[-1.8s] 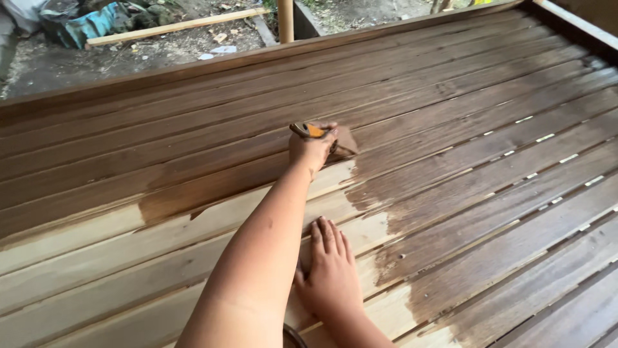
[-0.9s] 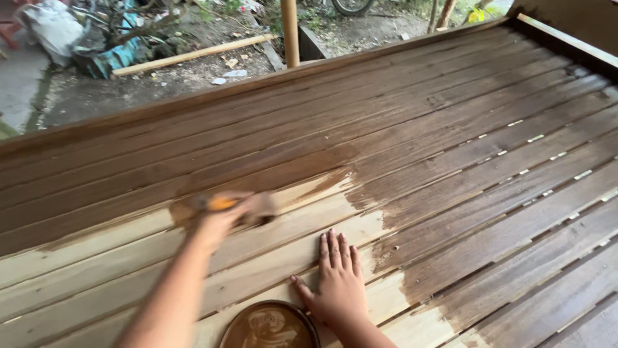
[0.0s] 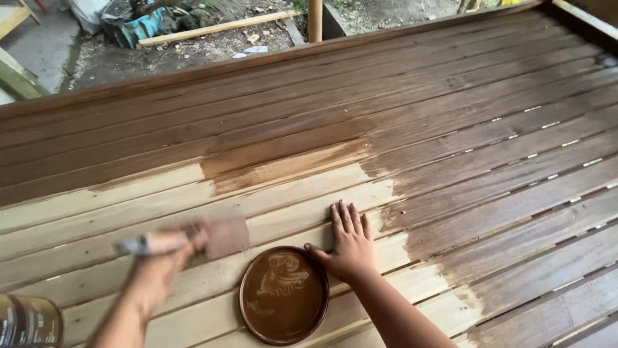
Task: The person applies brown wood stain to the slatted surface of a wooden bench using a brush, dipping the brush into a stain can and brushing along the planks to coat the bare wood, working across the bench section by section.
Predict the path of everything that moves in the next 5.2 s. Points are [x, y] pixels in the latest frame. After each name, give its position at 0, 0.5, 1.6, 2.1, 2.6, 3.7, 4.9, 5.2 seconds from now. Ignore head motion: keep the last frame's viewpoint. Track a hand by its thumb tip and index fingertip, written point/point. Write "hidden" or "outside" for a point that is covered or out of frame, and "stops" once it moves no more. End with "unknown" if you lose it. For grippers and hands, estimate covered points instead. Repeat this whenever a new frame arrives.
orange-handled brush with cloth-wrapped head: [188, 241] [262, 297] [219, 178] [315, 147] [249, 171] [235, 181] [271, 175] [369, 148]
left hand: [191, 247]/[196, 236] [268, 300]/[271, 288] [227, 177]/[227, 172] [326, 145]/[325, 139] [262, 169]/[262, 163] [245, 182]/[244, 175] [280, 174]/[279, 170] [375, 149]/[373, 140]
right hand: [307, 246]/[338, 204] [309, 246]/[337, 205] [315, 227]/[341, 196] [316, 227]/[341, 195] [315, 228]/[342, 196] [304, 228]/[342, 196] [305, 227]/[343, 196] [312, 228]/[340, 189]

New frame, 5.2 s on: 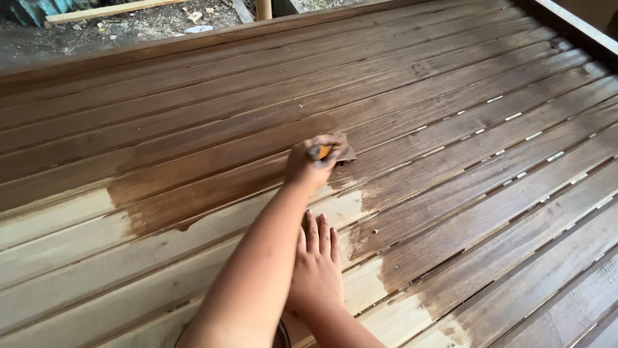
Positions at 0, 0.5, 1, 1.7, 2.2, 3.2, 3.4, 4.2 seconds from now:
orange-handled brush with cloth-wrapped head: [330, 151] [159, 207] [289, 142] [183, 184] [311, 133] [271, 108] [274, 98] [277, 99]
left hand: [338, 152]/[334, 142] [171, 209]/[171, 202] [305, 138]/[305, 142] [198, 181]/[199, 177] [315, 132]/[315, 127] [277, 100]/[271, 98] [283, 94]/[283, 90] [286, 99]/[287, 93]
right hand: [267, 261]/[298, 209] [257, 261]/[305, 215] [263, 269]/[303, 217] [257, 266]/[301, 216] [264, 271]/[301, 220] [258, 269]/[302, 220] stops

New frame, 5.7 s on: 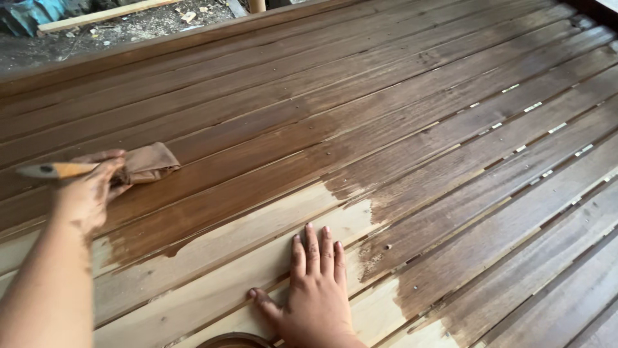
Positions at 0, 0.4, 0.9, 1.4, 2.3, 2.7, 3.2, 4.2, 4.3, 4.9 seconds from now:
orange-handled brush with cloth-wrapped head: [110, 168] [280, 96] [104, 164] [200, 155] [17, 243] [301, 150] [221, 192] outside outside outside
round shallow stain can lid: [236, 342] [236, 342] [236, 342] [236, 342] [236, 342] [236, 342] [236, 342] outside outside outside
left hand: [120, 160]/[121, 157] [288, 95]/[283, 88] [117, 159]/[117, 149] [215, 152]/[215, 145] [28, 237]/[43, 228] [318, 147]/[319, 141] [230, 197]/[231, 188] outside outside outside
right hand: [252, 288]/[304, 232] [259, 290]/[306, 234] [254, 288]/[304, 229] [255, 289]/[305, 232] [253, 289]/[306, 229] [264, 290]/[307, 232] [260, 289]/[309, 232] outside/[311, 340] outside/[311, 338] outside/[318, 339]

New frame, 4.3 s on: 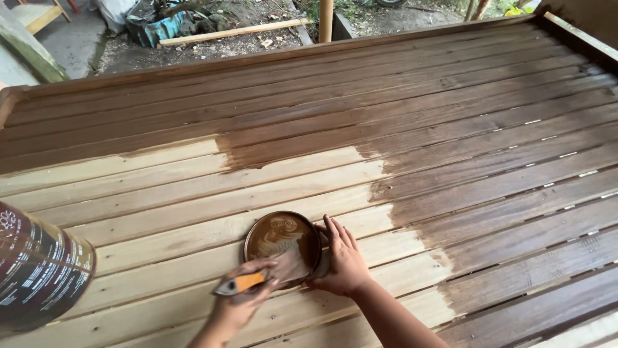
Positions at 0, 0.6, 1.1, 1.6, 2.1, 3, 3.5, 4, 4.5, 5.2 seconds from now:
orange-handled brush with cloth-wrapped head: [266, 275] [285, 239] [198, 256] [221, 176] [349, 145] [296, 156] [334, 152] [223, 178] [369, 142] [257, 174]
round shallow stain can lid: [282, 249] [283, 250] [249, 250] [258, 231] stops
left hand: [275, 282]/[270, 270] [297, 244]/[298, 238] [204, 253]/[207, 244] [230, 174]/[228, 167] [355, 141]/[352, 142] [305, 154]/[304, 149] [339, 148]/[335, 148] [232, 178]/[232, 169] [374, 136]/[372, 135] [268, 176]/[266, 169]
right hand: [308, 283]/[329, 213] [309, 287]/[333, 216] [304, 267]/[315, 218] [320, 217]/[343, 192] [322, 223]/[343, 191] [312, 214]/[342, 194] [315, 217]/[343, 194] [312, 212]/[341, 191] [315, 221]/[338, 192] [309, 216]/[340, 197]

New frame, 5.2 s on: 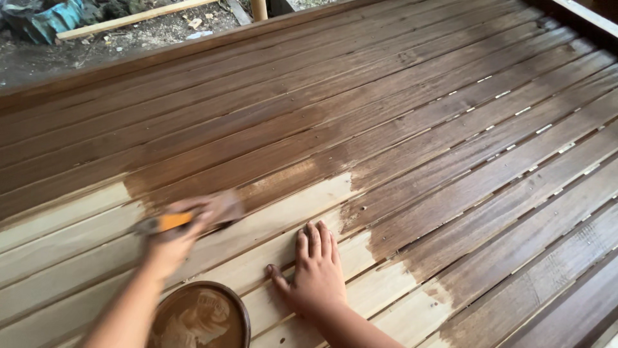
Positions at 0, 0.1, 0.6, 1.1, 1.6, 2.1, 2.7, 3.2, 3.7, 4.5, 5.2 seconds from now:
orange-handled brush with cloth-wrapped head: [193, 216] [244, 195] [329, 161] [172, 229] [372, 145] [216, 207] [237, 182] [232, 190] [217, 193] [127, 233] [139, 239]
left hand: [208, 216]/[206, 206] [258, 192]/[257, 186] [341, 161]/[338, 155] [194, 229]/[193, 218] [377, 140]/[374, 134] [226, 207]/[219, 184] [257, 175]/[251, 184] [250, 184]/[245, 189] [230, 192]/[226, 191] [141, 227]/[136, 215] [118, 244]/[131, 237]
right hand: [270, 266]/[307, 228] [271, 266]/[307, 229] [280, 276]/[304, 232] [271, 268]/[306, 231] [291, 255]/[312, 218] [273, 263]/[307, 226] [271, 266]/[306, 230] [272, 268]/[307, 231] [273, 264]/[309, 228] stops

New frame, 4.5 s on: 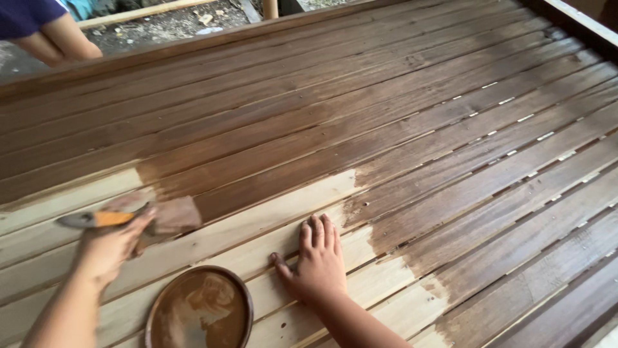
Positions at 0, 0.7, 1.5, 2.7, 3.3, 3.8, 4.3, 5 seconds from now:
orange-handled brush with cloth-wrapped head: [137, 217] [148, 224] [210, 189] [259, 173] outside [181, 344] [181, 308] outside
round shallow stain can lid: [200, 313] [200, 313] [200, 313] [200, 313] [200, 313] [203, 322] [203, 322] outside
left hand: [150, 213]/[146, 201] [129, 227]/[140, 222] [208, 185]/[209, 181] [263, 167]/[257, 170] outside [180, 347]/[182, 338] [180, 303]/[180, 299] outside
right hand: [276, 253]/[311, 220] [275, 252]/[313, 218] [276, 253]/[312, 220] [280, 248]/[313, 216] outside/[262, 263] outside/[265, 259] outside/[263, 260] outside/[224, 309]

